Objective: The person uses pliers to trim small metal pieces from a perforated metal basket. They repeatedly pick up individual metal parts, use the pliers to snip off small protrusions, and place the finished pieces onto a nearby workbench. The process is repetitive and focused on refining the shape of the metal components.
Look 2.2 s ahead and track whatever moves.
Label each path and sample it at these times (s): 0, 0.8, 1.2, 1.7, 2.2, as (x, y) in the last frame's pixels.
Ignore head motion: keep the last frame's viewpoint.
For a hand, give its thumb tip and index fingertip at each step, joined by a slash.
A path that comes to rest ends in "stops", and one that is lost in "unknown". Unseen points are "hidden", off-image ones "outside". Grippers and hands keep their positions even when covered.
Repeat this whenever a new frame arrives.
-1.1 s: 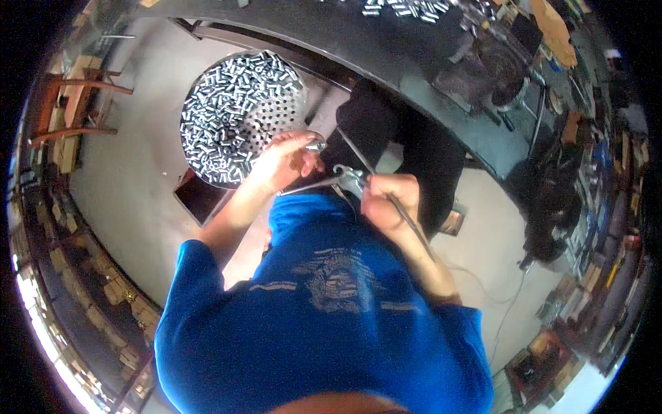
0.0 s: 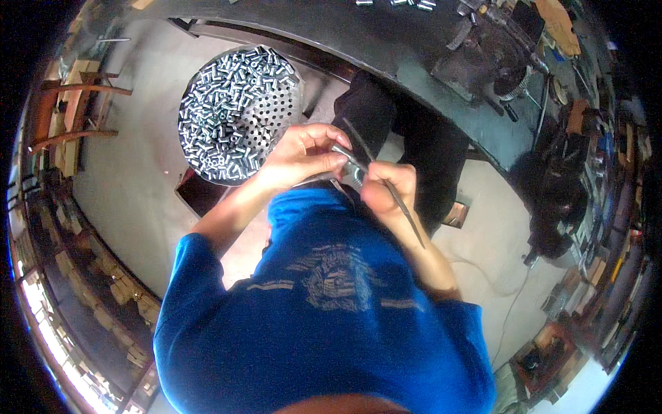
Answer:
long thin metal file: (385, 181) (378, 186) (382, 169) (425, 161) (418, 158)
silver air blow gun: (352, 176) (339, 176) (338, 176) (346, 178) (346, 178)
small shiny metal sleeve: (340, 151) hidden hidden (396, 146) (377, 144)
left hand: (341, 160)/(345, 148) (331, 160)/(338, 142) (337, 154)/(349, 135) outside (367, 135)/(371, 141)
right hand: (359, 193)/(380, 193) (347, 186)/(363, 188) (351, 169)/(360, 182) (407, 162)/(419, 183) (391, 157)/(403, 172)

